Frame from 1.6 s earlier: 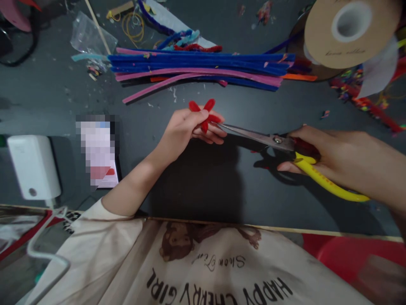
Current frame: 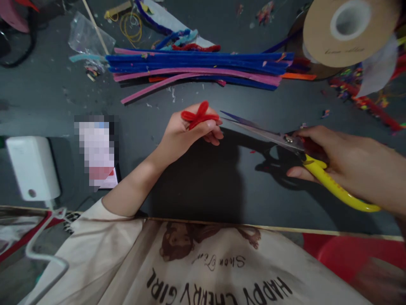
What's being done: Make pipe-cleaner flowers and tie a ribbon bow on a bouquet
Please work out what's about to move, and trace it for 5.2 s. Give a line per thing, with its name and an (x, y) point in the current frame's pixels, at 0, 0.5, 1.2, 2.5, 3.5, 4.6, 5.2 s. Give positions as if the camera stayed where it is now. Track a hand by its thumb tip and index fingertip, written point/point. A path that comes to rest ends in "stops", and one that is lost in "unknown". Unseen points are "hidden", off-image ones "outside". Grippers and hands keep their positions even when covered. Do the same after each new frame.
red pipe-cleaner flower: (199, 118) (201, 120) (203, 122) (201, 108) (200, 113) (203, 117) (201, 112)
scissors with yellow and red handles: (296, 144) (293, 145) (296, 143) (295, 140) (285, 146) (284, 147) (301, 135)
left hand: (220, 121)/(217, 123) (223, 125)/(219, 127) (224, 129)/(221, 130) (205, 102)/(217, 118) (213, 108)/(215, 123) (218, 115)/(216, 126) (203, 99)/(216, 115)
right hand: (289, 173)/(295, 149) (288, 170)/(290, 149) (290, 170)/(297, 147) (277, 168)/(290, 142) (271, 171)/(284, 152) (271, 171)/(284, 153) (292, 160)/(303, 137)

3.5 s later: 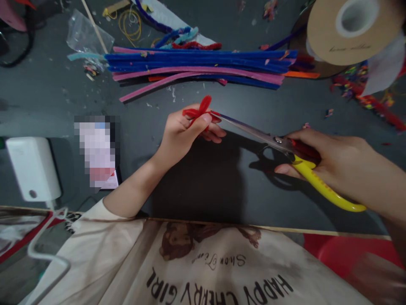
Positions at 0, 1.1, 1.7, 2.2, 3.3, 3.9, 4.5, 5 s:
scissors with yellow and red handles: (287, 147) (286, 147) (304, 135) (297, 150) (284, 147) (280, 145) (298, 143) (296, 141)
left hand: (215, 108)/(216, 123) (220, 116)/(217, 126) (204, 99)/(218, 115) (205, 100)/(218, 117) (206, 100)/(217, 121) (206, 102)/(217, 119) (198, 95)/(210, 117) (205, 106)/(218, 121)
right hand: (273, 172)/(286, 153) (274, 172)/(287, 154) (295, 161)/(306, 137) (291, 175)/(298, 150) (276, 175)/(286, 145) (271, 171)/(283, 147) (287, 171)/(300, 149) (285, 171)/(300, 138)

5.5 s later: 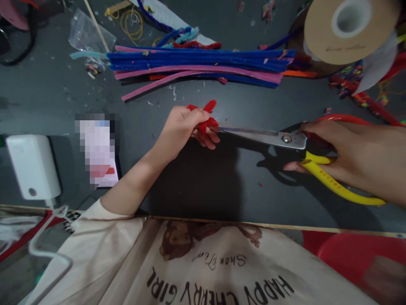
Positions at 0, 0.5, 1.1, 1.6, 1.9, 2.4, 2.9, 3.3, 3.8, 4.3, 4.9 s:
red pipe-cleaner flower: (204, 118) (204, 118) (204, 119) (204, 116) (203, 114) (204, 115) (203, 111) (204, 114) (205, 110) (200, 109) (201, 110)
scissors with yellow and red handles: (296, 141) (293, 139) (293, 138) (293, 138) (287, 138) (288, 139) (288, 141) (286, 141) (290, 139) (303, 134) (284, 138)
left hand: (209, 113)/(215, 131) (210, 112)/(215, 130) (210, 114)/(215, 131) (209, 112)/(215, 129) (208, 109)/(215, 127) (209, 100)/(216, 125) (206, 98)/(220, 118) (208, 98)/(219, 122) (206, 99)/(218, 122) (212, 110)/(215, 116) (213, 112)/(213, 117)
right hand: (292, 170)/(304, 133) (293, 169)/(306, 134) (289, 167)/(304, 131) (286, 169)/(299, 133) (280, 169)/(292, 135) (279, 173)/(289, 139) (282, 170)/(290, 139) (279, 171)/(287, 140) (283, 168)/(293, 139) (289, 164)/(305, 138) (272, 166)/(284, 140)

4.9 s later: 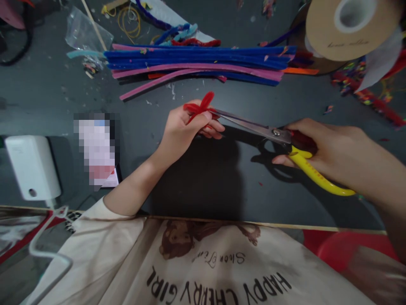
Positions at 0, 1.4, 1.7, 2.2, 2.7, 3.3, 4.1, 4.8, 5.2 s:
scissors with yellow and red handles: (284, 137) (298, 128) (296, 134) (284, 138) (285, 139) stops
left hand: (212, 111)/(213, 116) (208, 103)/(212, 107) (209, 105)/(214, 109) (211, 108)/(210, 112) (213, 110)/(211, 116) (214, 113)/(212, 119) stops
right hand: (272, 165)/(284, 139) (291, 157)/(305, 129) (280, 162)/(293, 134) (272, 166)/(287, 143) (273, 165)/(287, 145) (274, 164)/(287, 145) (279, 168)/(289, 143) (277, 166)/(285, 141) (275, 167)/(286, 142)

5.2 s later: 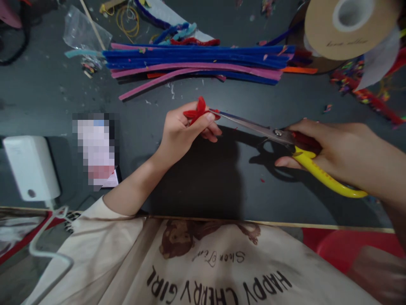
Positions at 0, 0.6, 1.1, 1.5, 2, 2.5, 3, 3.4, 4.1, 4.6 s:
scissors with yellow and red handles: (287, 138) (287, 136) (291, 141) (283, 143) (280, 142) (280, 142) (278, 141) (279, 140) (277, 138) (275, 139)
left hand: (216, 111)/(213, 120) (215, 112)/(213, 120) (203, 92)/(215, 112) (205, 94)/(215, 117) (203, 97)/(214, 118) (203, 98)/(212, 119) (203, 96)/(213, 117) (205, 97)/(213, 117) (204, 97)/(214, 118) (201, 96)/(214, 119)
right hand: (274, 166)/(284, 141) (280, 163)/(290, 141) (285, 169)/(291, 143) (273, 170)/(281, 143) (273, 170)/(282, 143) (273, 172)/(280, 141) (270, 170)/(279, 141) stops

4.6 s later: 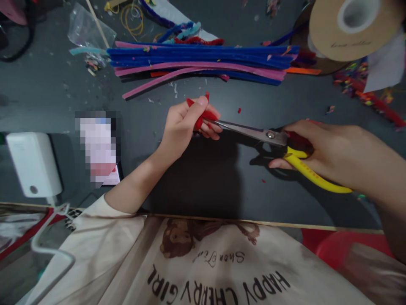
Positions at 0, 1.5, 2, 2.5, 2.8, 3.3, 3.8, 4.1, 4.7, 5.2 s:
red pipe-cleaner flower: (201, 112) (201, 111) (203, 114) (208, 123) (208, 123) (203, 118) (205, 124) (206, 124) (194, 107) (209, 112)
scissors with yellow and red handles: (278, 139) (285, 135) (292, 138) (294, 142) (293, 141) (300, 143) (288, 139) (287, 140) (266, 148) (297, 113)
left hand: (205, 95)/(218, 118) (212, 105)/(219, 114) (219, 119)/(216, 124) (222, 134)/(218, 136) (224, 133)/(219, 136) (213, 104)/(226, 119) (216, 109)/(224, 126) (218, 108)/(225, 128) (174, 81)/(218, 100) (203, 97)/(220, 105)
right hand: (272, 168)/(283, 137) (269, 166)/(283, 132) (279, 166)/(287, 137) (292, 166)/(293, 146) (291, 165)/(294, 146) (299, 171)/(301, 149) (285, 167)/(287, 142) (289, 168)/(286, 144) (273, 163)/(273, 140) (314, 122)/(308, 104)

